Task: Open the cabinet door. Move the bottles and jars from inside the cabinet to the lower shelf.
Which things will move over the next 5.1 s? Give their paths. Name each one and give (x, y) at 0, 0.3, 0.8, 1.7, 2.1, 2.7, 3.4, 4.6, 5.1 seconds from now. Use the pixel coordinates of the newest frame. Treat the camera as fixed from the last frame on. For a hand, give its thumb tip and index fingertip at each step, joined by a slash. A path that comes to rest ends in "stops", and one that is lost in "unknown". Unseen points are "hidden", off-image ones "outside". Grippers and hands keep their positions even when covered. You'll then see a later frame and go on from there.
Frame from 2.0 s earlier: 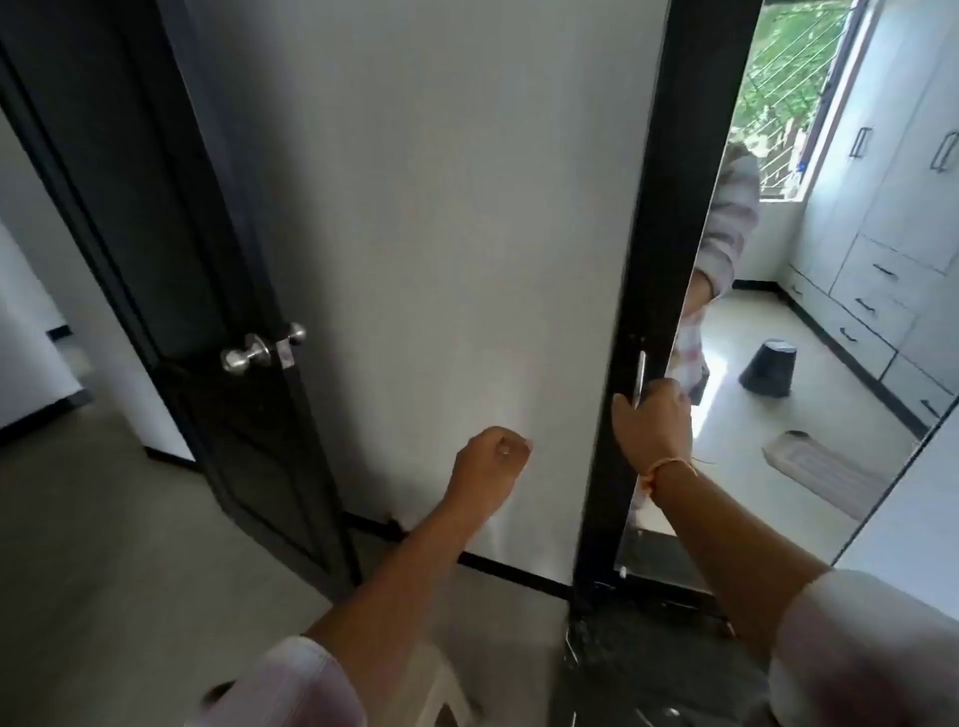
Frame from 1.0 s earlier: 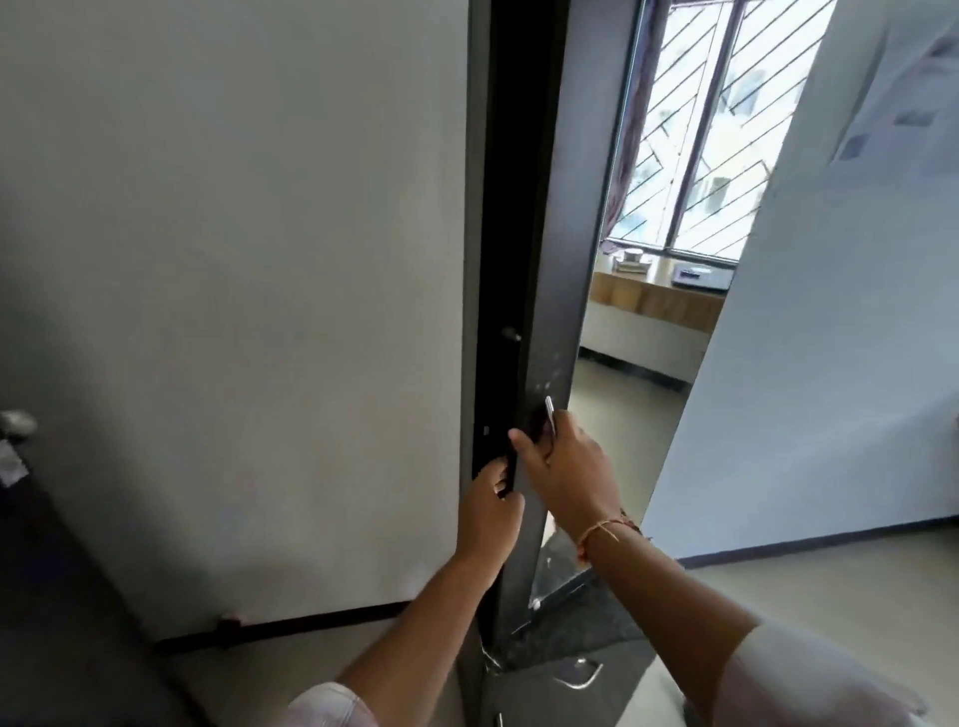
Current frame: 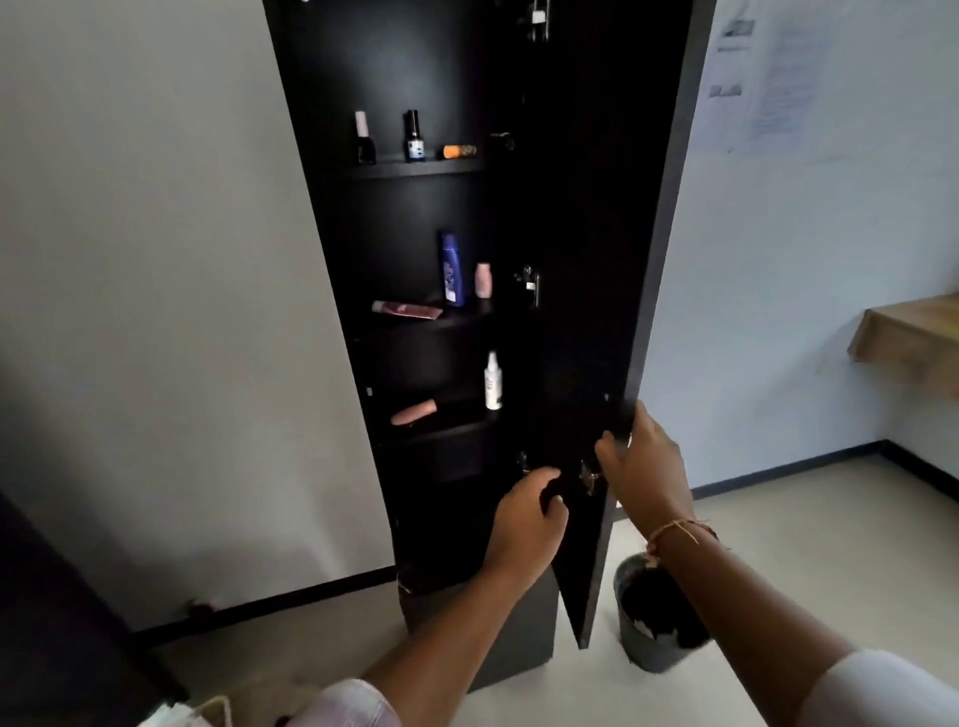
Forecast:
mirrored black cabinet door: (607, 285) (640, 293) (669, 294) (572, 477) stops
flat peach-pink bottle: (414, 412) (414, 412) (414, 412) (414, 412) (414, 412) (419, 409) (433, 424) (416, 524) (411, 525)
white spray bottle: (493, 382) (493, 382) (493, 382) (493, 382) (493, 382) (491, 376) (468, 404) (441, 506) (440, 506)
left hand: (558, 497)/(559, 467) (565, 478)/(551, 435) (543, 450)/(520, 401) (406, 466)/(402, 460) (420, 425)/(410, 406) (427, 417)/(413, 403) (436, 433)/(424, 422) (428, 523)/(402, 526) (420, 523)/(402, 531)
right hand: (605, 434)/(607, 415) (652, 433)/(670, 393) (595, 436)/(613, 379) (443, 453)/(467, 438) (467, 402)/(487, 398) (478, 384)/(495, 373) (457, 406)/(473, 397) (434, 512)/(444, 502) (431, 514)/(441, 499)

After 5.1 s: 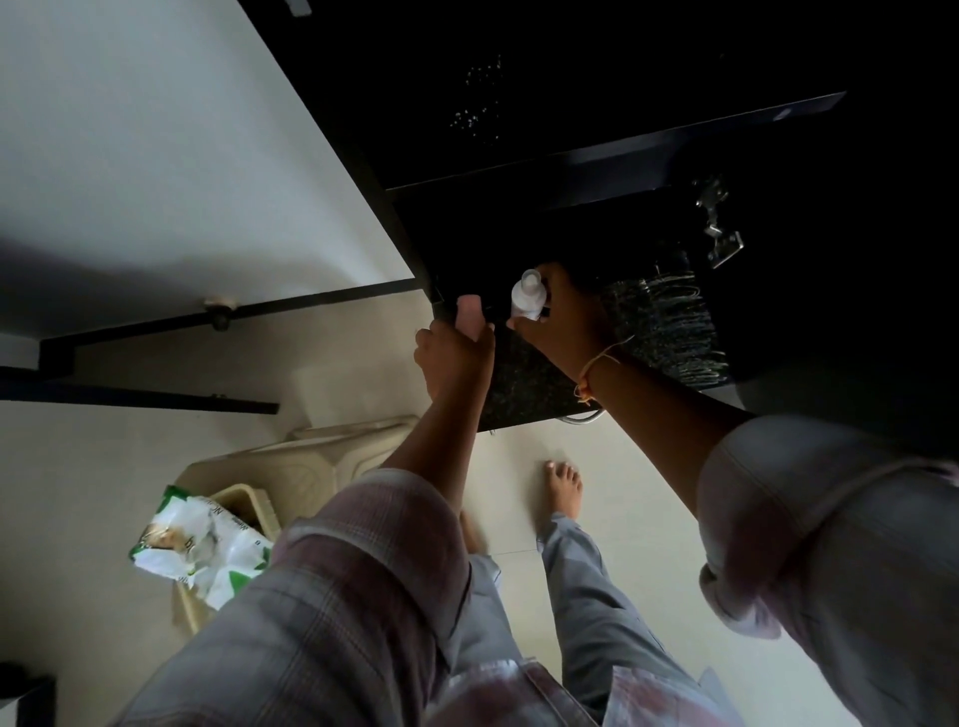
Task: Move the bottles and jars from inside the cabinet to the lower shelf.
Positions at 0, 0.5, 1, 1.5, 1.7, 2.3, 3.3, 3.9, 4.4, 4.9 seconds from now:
flat peach-pink bottle: (469, 318) (468, 325) (470, 336) (473, 348) stops
pink tube with white cap: hidden hidden hidden hidden hidden hidden (473, 420) (495, 401) (499, 396) (502, 399)
blue lotion bottle: hidden hidden hidden hidden hidden hidden (607, 339) (583, 340) (576, 347) (565, 349)
left hand: (486, 321)/(453, 324) (485, 325)/(442, 335) (519, 246)/(493, 230) unknown
right hand: (509, 317)/(530, 282) (508, 329)/(529, 280) (577, 221)/(644, 149) unknown

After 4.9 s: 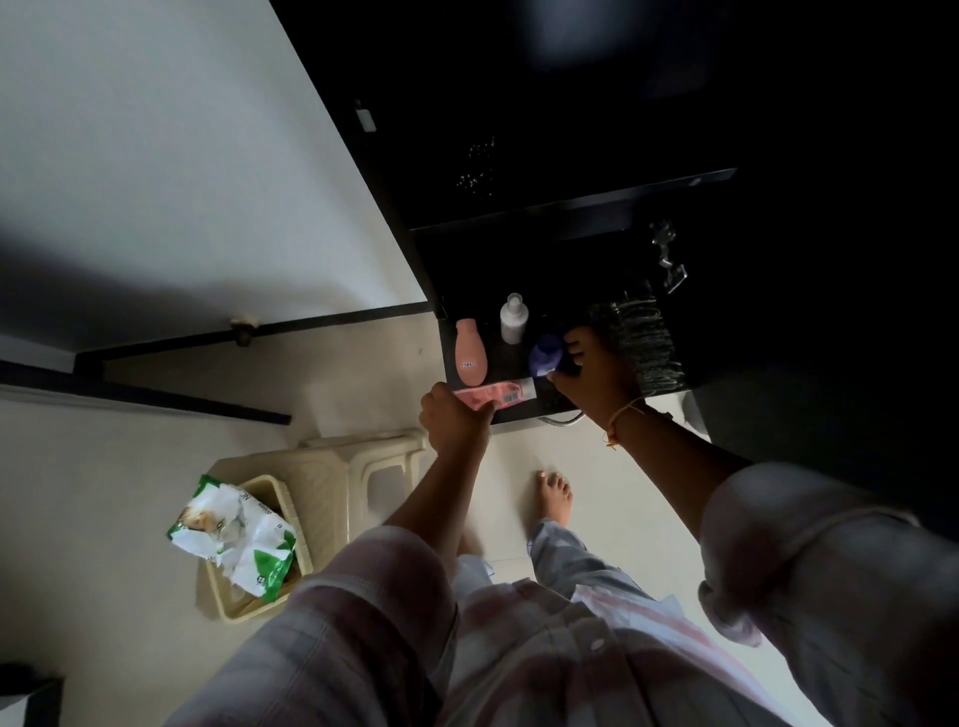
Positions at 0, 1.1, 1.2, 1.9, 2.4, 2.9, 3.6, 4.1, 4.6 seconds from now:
small light pink bottle: outside outside outside outside outside (635, 122) (563, 311) (548, 328) (544, 329)
left hand: (495, 402)/(451, 393) (533, 261)/(510, 238) (550, 172)/(517, 122) unknown
right hand: (549, 378)/(564, 343) (581, 269)/(635, 215) (600, 189)/(680, 99) outside outside (622, 107)/(651, 79) (567, 319)/(568, 313) (549, 331)/(547, 329) (545, 327)/(544, 320)

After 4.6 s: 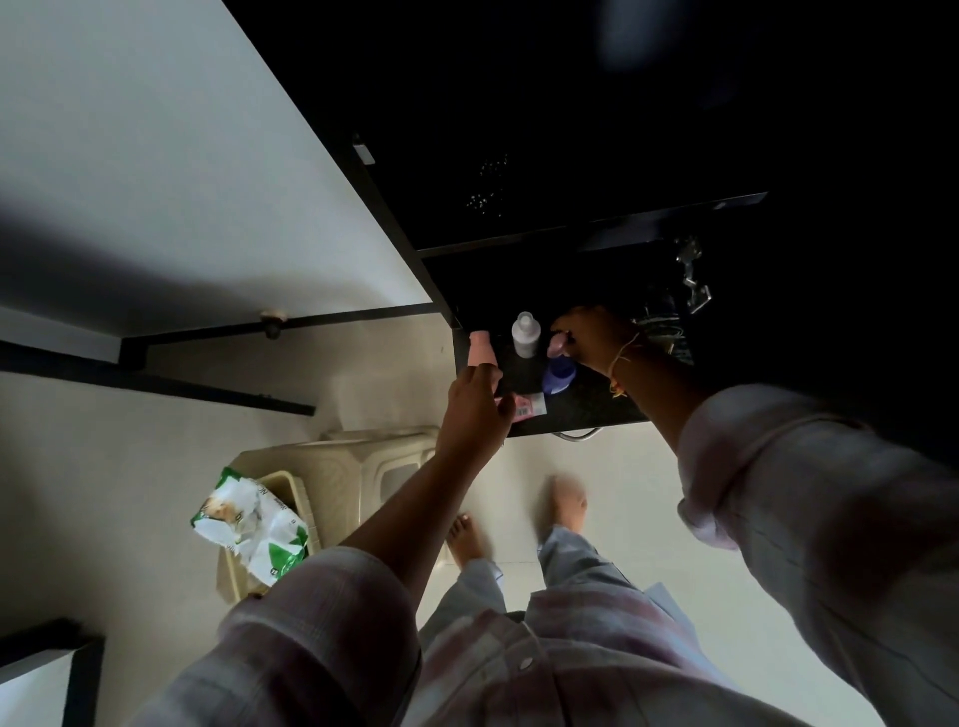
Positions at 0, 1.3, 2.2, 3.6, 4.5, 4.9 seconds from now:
orange-capped stick: hidden hidden hidden (434, 18) (483, 374) (501, 370)
dark bottle with black cap: hidden hidden hidden (673, 5) (572, 310) (558, 314)

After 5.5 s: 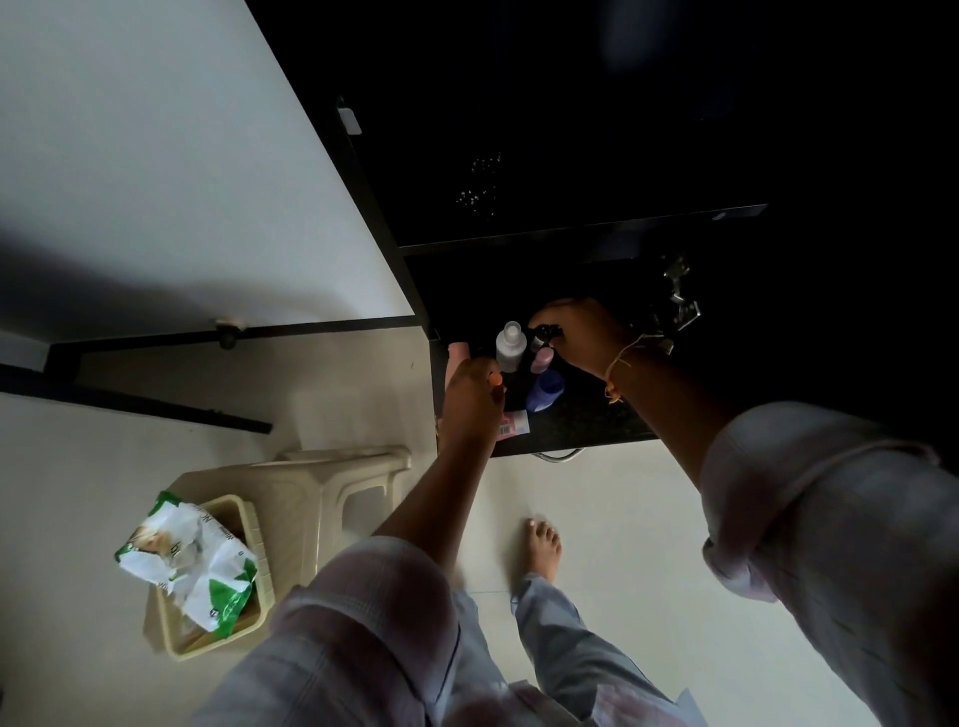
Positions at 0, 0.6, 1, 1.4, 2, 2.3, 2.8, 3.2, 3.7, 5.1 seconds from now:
left hand: (482, 371)/(478, 361) (492, 375)/(495, 381) (503, 383)/(497, 367) (494, 380)/(479, 352) (508, 376)/(468, 311) (549, 207)/outside unknown
right hand: (558, 332)/(534, 322) (543, 348)/(524, 323) (545, 347)/(529, 309) (551, 346)/(551, 310) (558, 348)/(609, 292) (583, 142)/outside unknown

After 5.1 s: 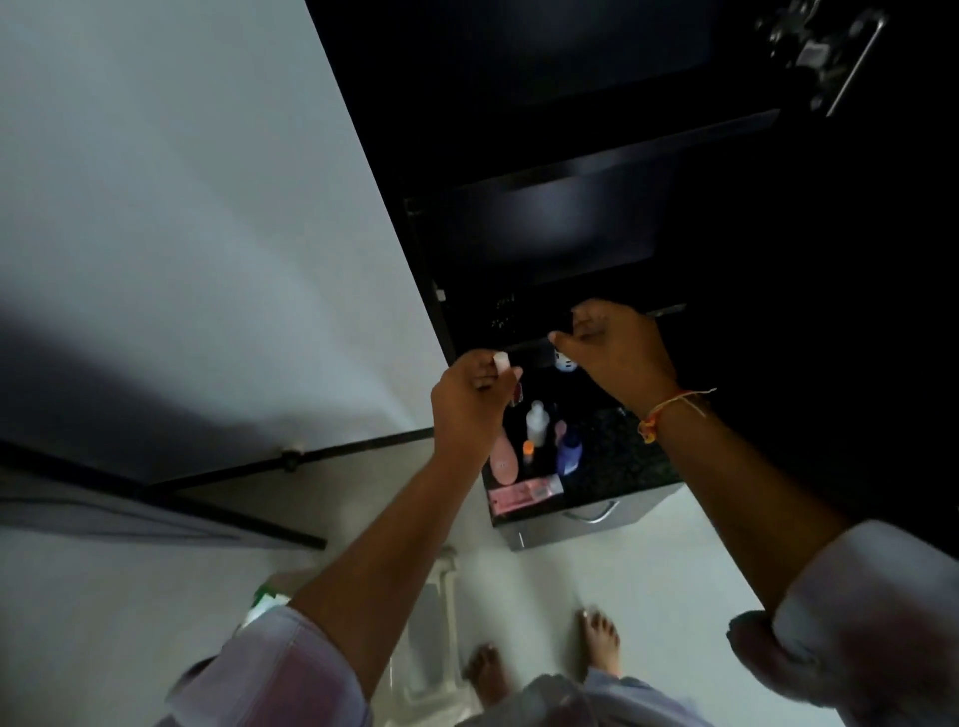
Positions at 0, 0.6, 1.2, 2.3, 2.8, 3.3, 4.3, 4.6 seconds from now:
dark nail polish with white cap: (506, 375) (496, 428) (509, 417) (515, 427) stops
black nail polish with blue label: (566, 354) (576, 404) (546, 429) (547, 448) (546, 451) (538, 459) stops
left hand: (518, 371)/(507, 363) (497, 425)/(501, 427) (512, 417)/(511, 409) (518, 424)/(517, 418) (504, 442)/(497, 408) (548, 473)/(540, 467) (547, 465)/(538, 463) (547, 465)/(538, 462)
right hand: (552, 334)/(568, 327) (572, 406)/(575, 392) (542, 431)/(544, 414) (543, 455)/(548, 441) (543, 458)/(550, 444) (529, 449)/(549, 447) (600, 395)/(588, 406) (604, 403)/(591, 416)

